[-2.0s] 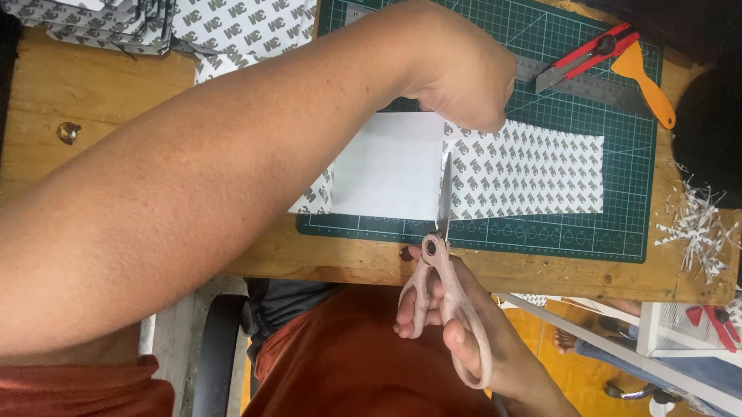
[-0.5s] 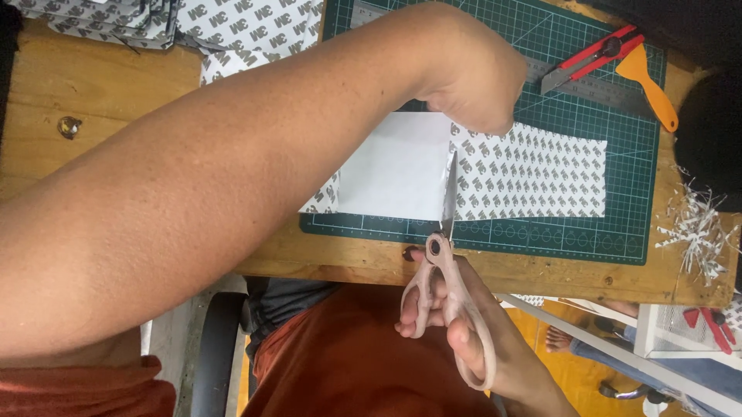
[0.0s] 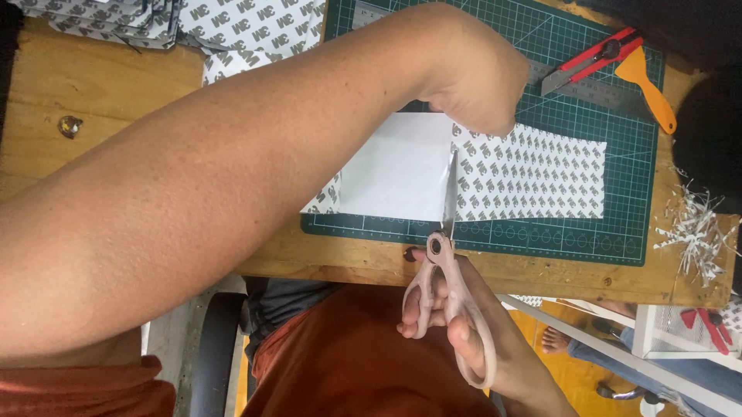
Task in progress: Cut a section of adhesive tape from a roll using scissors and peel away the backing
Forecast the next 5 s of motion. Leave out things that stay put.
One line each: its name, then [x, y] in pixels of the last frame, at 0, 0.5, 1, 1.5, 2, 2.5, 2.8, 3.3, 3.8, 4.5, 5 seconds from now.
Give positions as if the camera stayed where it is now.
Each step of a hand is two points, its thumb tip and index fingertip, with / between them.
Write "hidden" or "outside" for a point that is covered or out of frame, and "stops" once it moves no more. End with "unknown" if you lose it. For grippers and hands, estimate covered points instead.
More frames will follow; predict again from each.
left hand: [490, 114]/[465, 126] [486, 111]/[462, 124] [476, 107]/[462, 122] [476, 105]/[459, 123] [471, 102]/[463, 118] [472, 99]/[464, 117] [473, 100]/[463, 119] [470, 101]/[456, 120] [471, 100]/[459, 119] [475, 102]/[461, 120] [490, 111]/[465, 116]
right hand: [455, 325]/[410, 257] [457, 325]/[412, 261] [455, 324]/[416, 257] [451, 306]/[411, 264] [445, 301]/[413, 281] [439, 301]/[410, 274] [437, 302]/[410, 279] [436, 305]/[411, 277] [436, 304]/[411, 275] [437, 302]/[412, 265] [437, 304]/[412, 266]

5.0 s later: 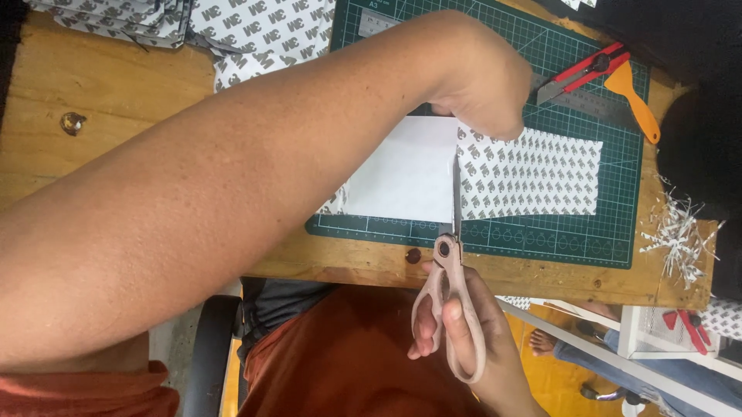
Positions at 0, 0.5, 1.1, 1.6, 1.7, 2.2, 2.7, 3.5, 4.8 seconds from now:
pink-handled scissors: [448, 255] [449, 255] [449, 255] [450, 256] [450, 256] [450, 266] [454, 248] [459, 229] [461, 219]
3M-printed tape section: [529, 174] [527, 175] [526, 175] [527, 177] [526, 176] [526, 175] [533, 164] [535, 169] [541, 161]
left hand: [497, 117]/[473, 122] [488, 135]/[462, 126] [477, 118]/[461, 120] [473, 119]/[460, 120] [472, 118]/[462, 119] [470, 112]/[451, 118] [499, 120]/[475, 115] [503, 117]/[482, 117] [505, 120]/[494, 116]
right hand: [447, 304]/[419, 267] [448, 304]/[420, 268] [448, 305]/[419, 266] [452, 308]/[423, 257] [453, 309]/[422, 258] [458, 313]/[421, 264] [461, 296]/[426, 244] [468, 266]/[425, 221] [472, 243]/[420, 218]

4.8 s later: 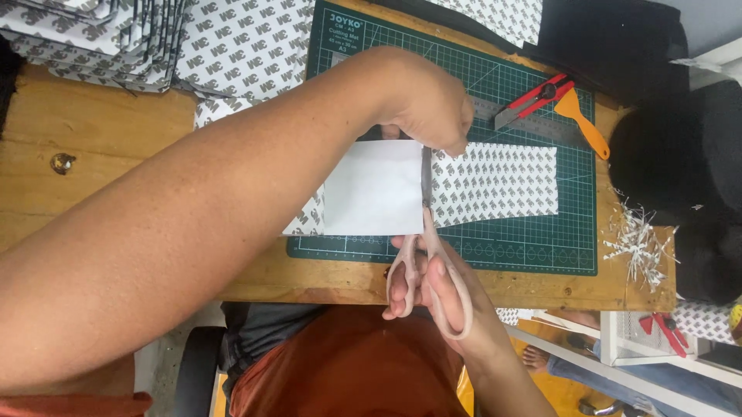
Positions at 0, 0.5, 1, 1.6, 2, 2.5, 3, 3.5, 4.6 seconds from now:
pink-handled scissors: [425, 237] [429, 236] [427, 237] [432, 234] [433, 234] [433, 234] [435, 234] [437, 231] [442, 230]
3M-printed tape section: [493, 182] [498, 181] [496, 179] [502, 177] [504, 176] [505, 177] [508, 175] [515, 169] [527, 171]
left hand: [457, 148]/[451, 144] [456, 146]/[452, 145] [457, 148]/[453, 144] [456, 147]/[446, 146] [458, 148]/[449, 146] [456, 147]/[440, 150] [458, 145]/[430, 151] [454, 144]/[429, 150] [464, 144]/[446, 152]

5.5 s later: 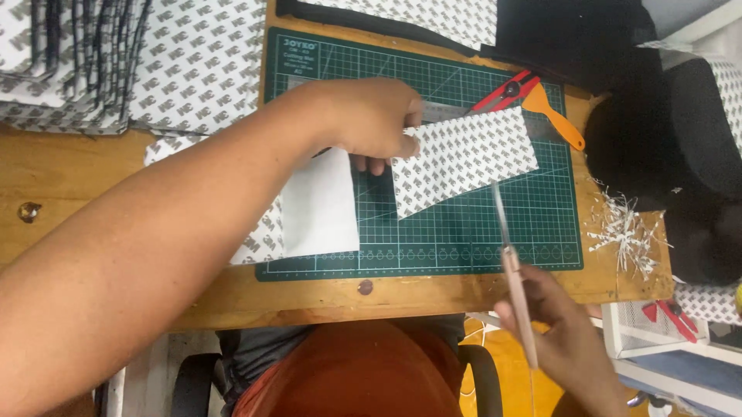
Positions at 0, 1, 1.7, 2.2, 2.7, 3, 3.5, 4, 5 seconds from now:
pink-handled scissors: [510, 264] [612, 209] [601, 232] stops
roll of 3M adhesive tape: [257, 232] [257, 232] [257, 232] [257, 232] [257, 232] [257, 232] [225, 196] [198, 203] [191, 198]
3M-printed tape section: [463, 159] [465, 144] [465, 106] [450, 107] [461, 112] stops
left hand: [416, 148]/[409, 136] [403, 113]/[401, 110] [408, 53]/[392, 43] unknown
right hand: [495, 314]/[504, 271] [561, 195]/[590, 159] [543, 139]/[550, 124] [534, 126]/[542, 109] [438, 177]/[436, 179] [362, 192]/[368, 202] [385, 202]/[388, 215] [410, 212]/[412, 225] [509, 211]/[510, 216]

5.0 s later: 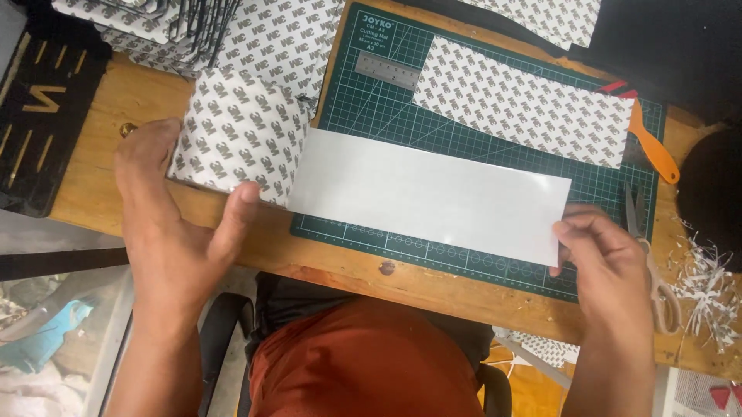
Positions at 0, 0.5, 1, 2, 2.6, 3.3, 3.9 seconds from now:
roll of 3M adhesive tape: [240, 137] [250, 128] [235, 130] [227, 129] [231, 132] [231, 131] [238, 129]
left hand: [249, 186]/[174, 125] [264, 186]/[202, 128] [235, 176]/[182, 129] [210, 175]/[175, 128] [272, 185]/[196, 124] [265, 186]/[186, 125] [279, 189]/[201, 126]
right hand: [559, 228]/[558, 233] [604, 246]/[604, 248] [598, 241]/[596, 246] [589, 245]/[597, 255] [595, 247]/[602, 252] [641, 263]/[640, 247] [627, 264]/[640, 262]

